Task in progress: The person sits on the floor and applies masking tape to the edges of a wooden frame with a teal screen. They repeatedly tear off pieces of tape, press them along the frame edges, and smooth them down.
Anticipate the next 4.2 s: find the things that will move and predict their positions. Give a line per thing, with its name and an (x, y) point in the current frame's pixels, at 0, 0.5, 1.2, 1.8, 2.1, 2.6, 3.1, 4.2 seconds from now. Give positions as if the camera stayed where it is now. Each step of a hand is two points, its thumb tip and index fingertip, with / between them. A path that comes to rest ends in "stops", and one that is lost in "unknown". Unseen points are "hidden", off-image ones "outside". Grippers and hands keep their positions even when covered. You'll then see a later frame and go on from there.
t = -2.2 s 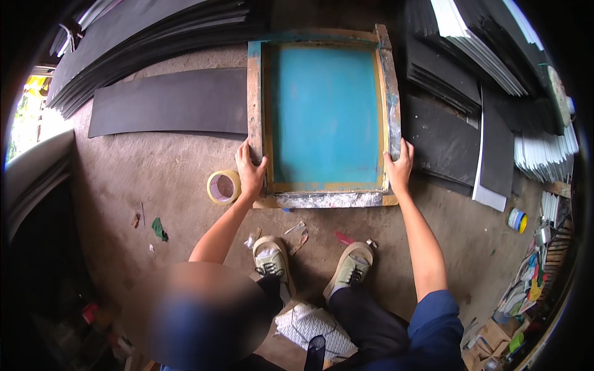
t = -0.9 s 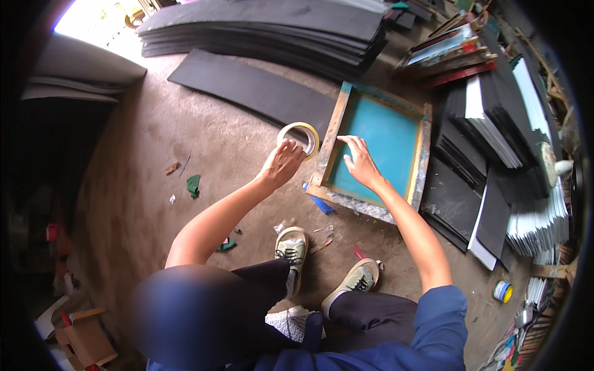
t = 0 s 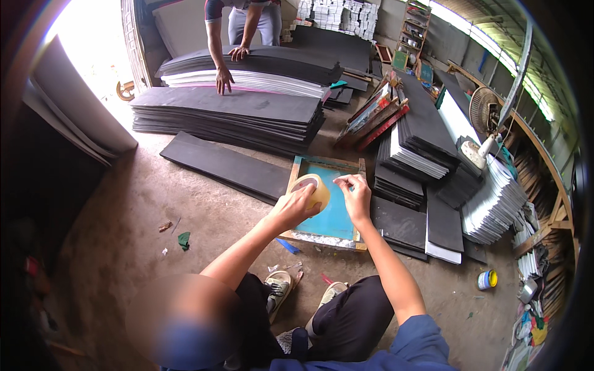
roll of clear yellowish tape: (310, 194) (311, 203) (291, 199) (277, 204) (267, 219) (276, 216) (275, 180) (257, 226)
left hand: (318, 206)/(312, 188) (319, 198)/(307, 194) (296, 182)/(289, 186) (284, 180)/(275, 190) (274, 209)/(275, 206) (278, 203)/(269, 210) (273, 175)/(271, 174) (260, 215)/(264, 211)
right hand: (336, 181)/(338, 181) (342, 187)/(343, 186) (391, 191)/(390, 194) (382, 193)/(395, 180) (356, 237)/(370, 237) (356, 241)/(362, 243) (340, 237)/(336, 239) (356, 249)/(356, 255)

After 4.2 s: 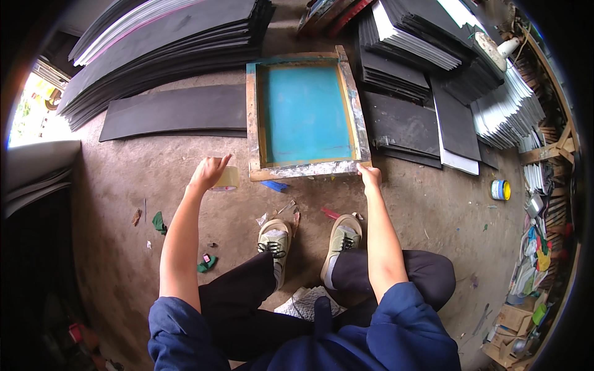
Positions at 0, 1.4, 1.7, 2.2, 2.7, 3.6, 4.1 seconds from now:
roll of clear yellowish tape: (225, 179) (228, 177) (232, 182) (247, 180) stops
blue utility knife: (274, 185) (274, 185) (274, 185) (274, 185) (274, 185) (286, 192) (266, 182)
left hand: (224, 161)/(227, 153) (231, 166)/(227, 167) (240, 165)/(234, 172) (257, 172)/(243, 174) (262, 173)/(253, 169) (261, 173)/(256, 169) (262, 173)/(257, 172)
right hand: (356, 165)/(358, 171) (360, 160)/(367, 178) (363, 163)/(371, 184) (368, 163)/(371, 182) (284, 193)/(288, 187) (282, 202)/(289, 199) (265, 193)/(274, 189)

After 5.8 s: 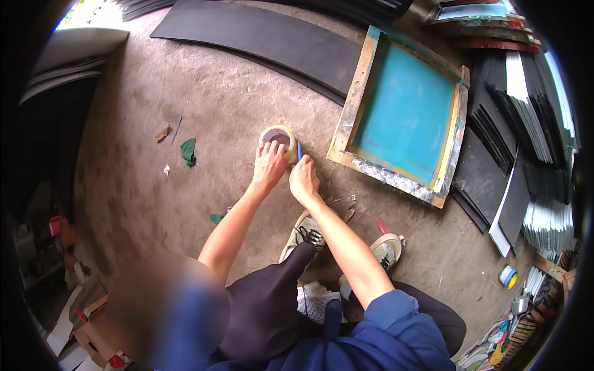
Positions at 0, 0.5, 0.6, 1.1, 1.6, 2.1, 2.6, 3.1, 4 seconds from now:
blue utility knife: (300, 153) (299, 169) stops
strip of clear tape: (388, 173) (388, 173) (388, 173) (395, 174) (403, 177) (413, 185) (410, 184) (407, 181) (424, 160)
left hand: (289, 161)/(286, 147) (323, 143)/(331, 131) (334, 145)/(344, 134) (344, 149)/(345, 143) (354, 151)/(352, 144) (368, 164)/(369, 156) (369, 157)/(365, 149) (363, 144)/(359, 136) (364, 118)/(357, 109)
right hand: (295, 163)/(306, 158) (422, 168)/(420, 160) (449, 174)/(448, 167) (431, 190)/(432, 186) (435, 193)/(438, 193) (442, 200)/(444, 199) (440, 199)/(439, 191) (435, 201)/(437, 198) (463, 180)/(458, 181)

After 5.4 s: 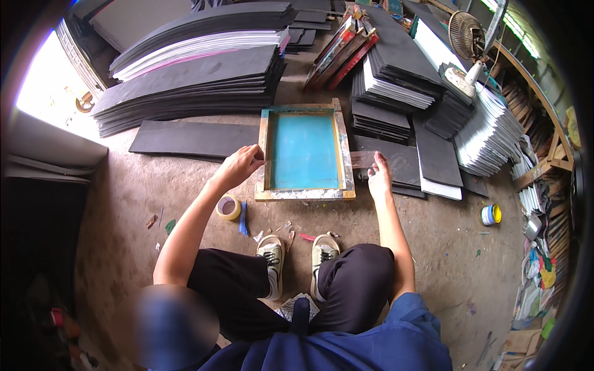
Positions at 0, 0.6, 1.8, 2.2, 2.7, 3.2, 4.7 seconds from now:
strip of clear tape: (320, 160) (324, 154) (304, 183) (302, 189) (303, 189) (304, 191) (307, 195)
left hand: (263, 163)/(258, 158) (264, 160)/(259, 155) (259, 186)/(259, 186) (260, 192)/(259, 191) (265, 192)/(263, 191) (263, 192)/(262, 191) (267, 196)/(267, 195)
right hand: (377, 155)/(378, 153) (386, 142)/(388, 142) (352, 180)/(353, 177) (347, 190)/(347, 190) stops

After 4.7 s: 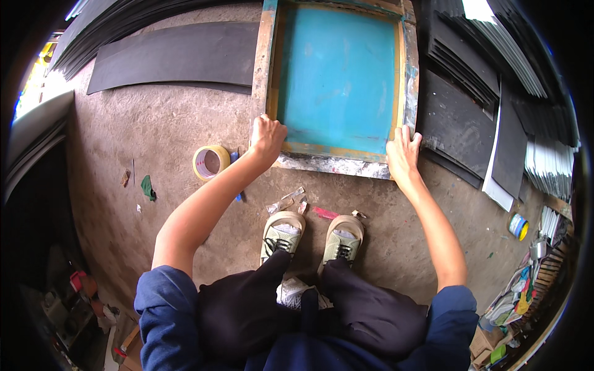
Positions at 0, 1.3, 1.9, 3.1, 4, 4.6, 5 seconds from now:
left hand: (270, 140)/(271, 139) (366, 161)/(383, 165) (374, 153)/(380, 147) (249, 143)/(253, 138) (253, 141)/(260, 140) stops
right hand: (394, 154)/(393, 150) (396, 139)/(410, 121) unknown

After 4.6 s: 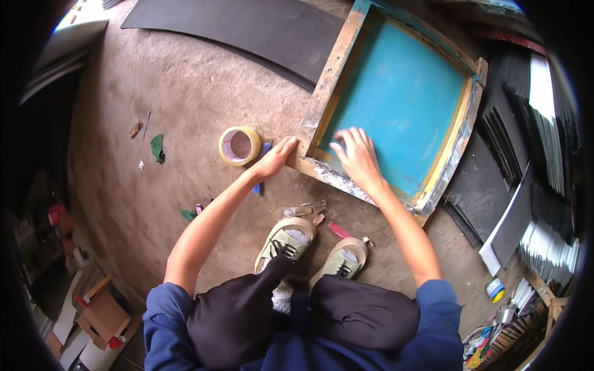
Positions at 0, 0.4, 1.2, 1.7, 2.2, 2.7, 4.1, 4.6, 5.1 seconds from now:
roll of clear yellowish tape: (239, 146) (239, 146) (239, 146) (239, 146) (239, 146) (240, 142) outside outside (385, 361)
left hand: (295, 139)/(297, 139) (297, 141)/(296, 138) (313, 189)/(328, 168) (312, 181)/(322, 166) (325, 177)/(353, 164) (253, 165)/(252, 147) outside outside outside
right hand: (332, 151)/(341, 138) (320, 170)/(329, 166) (374, 209)/(384, 193) (413, 216)/(412, 207) (393, 212)/(402, 191) (370, 165)/(373, 154) outside outside outside

